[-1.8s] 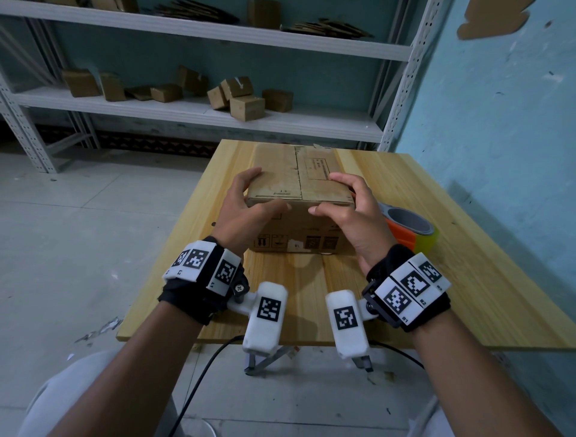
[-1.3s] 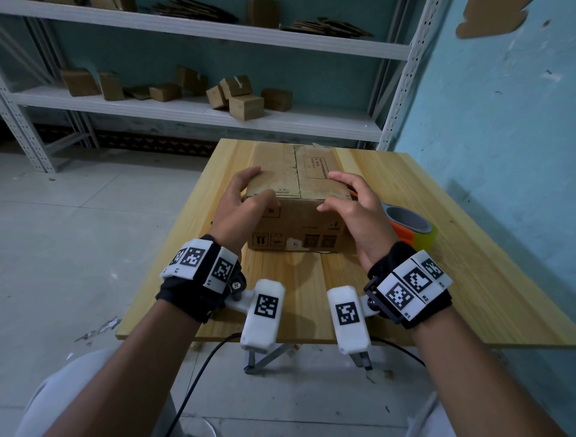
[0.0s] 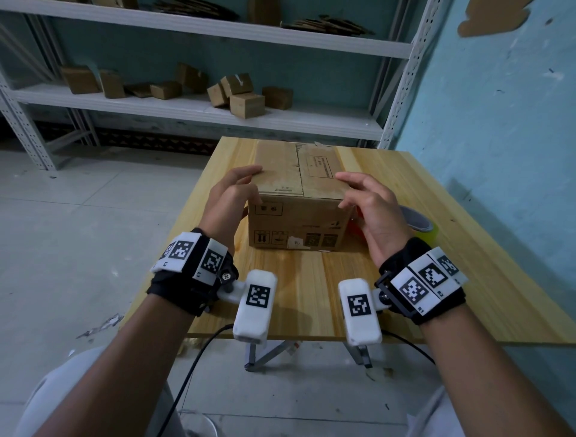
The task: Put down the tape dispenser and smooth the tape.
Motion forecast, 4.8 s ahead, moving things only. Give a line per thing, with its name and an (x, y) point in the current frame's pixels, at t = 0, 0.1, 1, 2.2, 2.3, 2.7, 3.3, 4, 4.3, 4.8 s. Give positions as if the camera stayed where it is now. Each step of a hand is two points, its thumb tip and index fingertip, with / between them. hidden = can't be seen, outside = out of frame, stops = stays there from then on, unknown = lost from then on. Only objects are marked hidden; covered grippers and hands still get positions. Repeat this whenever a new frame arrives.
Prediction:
left hand: (258, 199)/(266, 167) (258, 200)/(267, 169) (248, 183)/(256, 157) (255, 199)/(250, 202) (255, 199)/(249, 201) (234, 187)/(243, 194) (249, 202)/(257, 173) (255, 202)/(258, 175) stops
right hand: (341, 203)/(334, 175) (343, 204)/(335, 177) (365, 181)/(357, 172) (350, 203)/(355, 207) (352, 203)/(356, 208) (363, 192)/(358, 194) (365, 204)/(342, 184) stops

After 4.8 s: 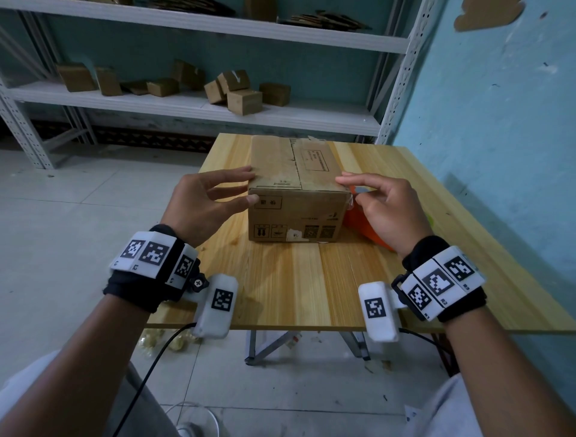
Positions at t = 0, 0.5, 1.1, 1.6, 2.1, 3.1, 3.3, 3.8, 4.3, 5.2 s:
right hand: (361, 196)/(338, 178) (361, 196)/(339, 179) (360, 195)/(338, 178) (360, 197)/(338, 179) (358, 201)/(337, 179) (351, 199)/(338, 179) (349, 199)/(337, 178) (344, 200)/(336, 179) (344, 200)/(336, 179) (341, 205)/(337, 180)

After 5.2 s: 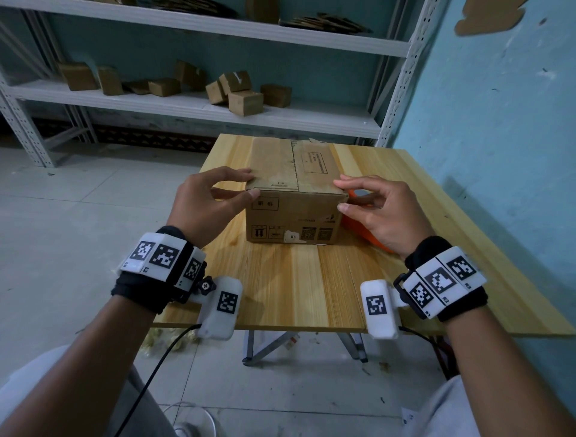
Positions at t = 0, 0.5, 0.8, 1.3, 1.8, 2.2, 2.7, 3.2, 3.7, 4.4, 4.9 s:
left hand: (257, 189)/(254, 176) (257, 190)/(255, 176) (256, 189)/(254, 175) (255, 189)/(253, 175) (253, 196)/(253, 175) (254, 197)/(252, 175) (253, 198)/(252, 175) (255, 198)/(252, 175) (256, 204)/(253, 175) (254, 196)/(253, 174) (256, 207)/(252, 176)

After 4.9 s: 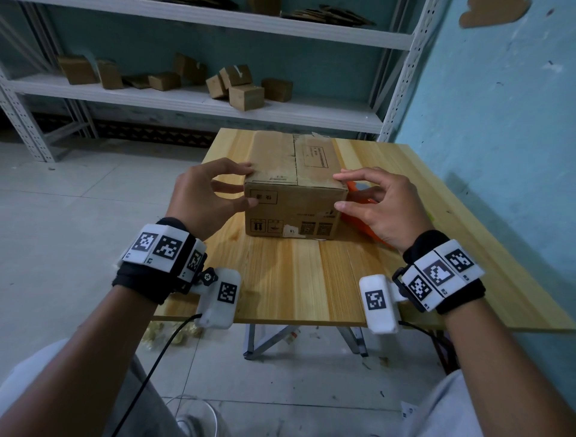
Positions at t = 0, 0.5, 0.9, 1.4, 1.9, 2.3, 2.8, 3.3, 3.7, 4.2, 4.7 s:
brown cardboard box with printed labels: (294, 185) (294, 184) (294, 185) (294, 184) (288, 184) (287, 184) (276, 183) (269, 180) (265, 178) (250, 180) (250, 182)
left hand: (257, 201)/(253, 169) (254, 201)/(253, 168) (253, 191)/(253, 167) (254, 192)/(253, 163) (265, 182)/(252, 154) (270, 191)/(264, 166) (286, 194)/(276, 165) (240, 179)/(255, 157) (248, 177)/(245, 154) (276, 187)/(273, 158) (296, 200)/(299, 174)
right hand: (336, 205)/(336, 177) (339, 209)/(335, 176) (340, 198)/(336, 174) (339, 204)/(336, 176) (344, 184)/(337, 163) (333, 192)/(325, 168) (321, 194)/(313, 166) (330, 191)/(344, 162) (337, 192)/(337, 167) (329, 202)/(312, 189) (323, 206)/(305, 195)

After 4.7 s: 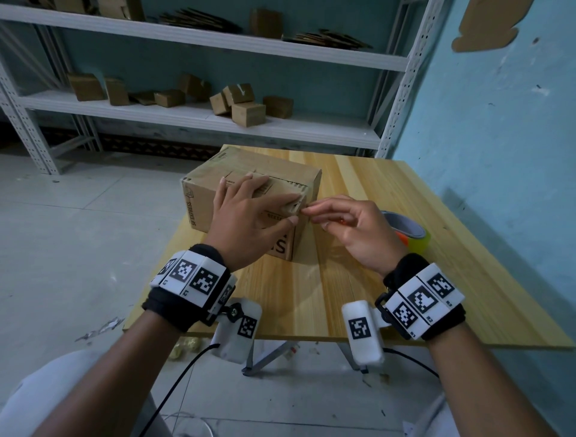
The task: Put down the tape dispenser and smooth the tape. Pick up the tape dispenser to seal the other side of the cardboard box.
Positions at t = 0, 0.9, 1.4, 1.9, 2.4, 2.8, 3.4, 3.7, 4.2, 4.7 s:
brown cardboard box with printed labels: (252, 200) (284, 199) (286, 203) (289, 204) (294, 204) (295, 206) (303, 212) (310, 219) (306, 227) (306, 227)
orange tape dispenser with yellowish tape roll: (404, 232) (404, 232) (404, 232) (404, 232) (378, 234) (379, 234) (413, 204) (405, 159) (318, 173) (305, 178)
left hand: (296, 218)/(299, 193) (257, 206)/(272, 189) (235, 199)/(257, 193) (242, 201)/(261, 193) (247, 199)/(266, 195) (250, 200)/(268, 198) (261, 207)/(277, 207) (272, 211)/(290, 210) (236, 188)/(259, 190) (247, 162)/(273, 191)
right hand: (322, 223)/(305, 213) (367, 206)/(354, 198) (364, 209)/(357, 200) (361, 223)/(371, 201) (359, 229)/(383, 211) (355, 231)/(385, 207) (419, 181)/(414, 183) (402, 81)/(402, 144) (279, 120)/(312, 156) (264, 130)/(304, 162)

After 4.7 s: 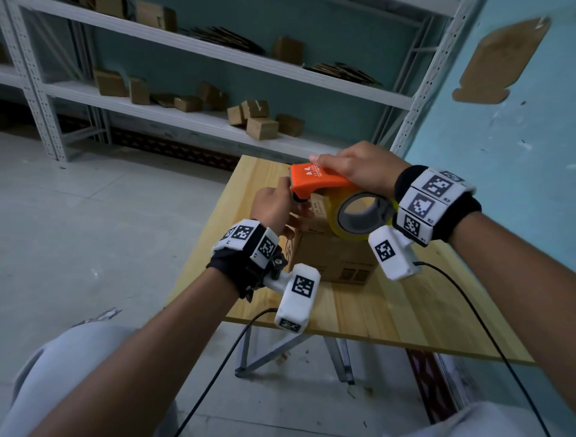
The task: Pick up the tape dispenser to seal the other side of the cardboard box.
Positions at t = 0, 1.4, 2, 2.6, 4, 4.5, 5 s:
orange tape dispenser with yellowish tape roll: (347, 197) (366, 214) (378, 216) (382, 217) (373, 218) stops
left hand: (287, 177)/(306, 203) (301, 185)/(301, 221) (284, 186)/(280, 222) (293, 189)/(288, 222) (289, 198)/(281, 230) (283, 207)/(280, 240) (295, 192)/(294, 184)
right hand: (309, 154)/(333, 183) (318, 174)/(354, 197) (334, 181)/(366, 201) (333, 188)/(370, 203) (322, 198)/(364, 203) (319, 200)/(360, 204) (319, 200)/(359, 204)

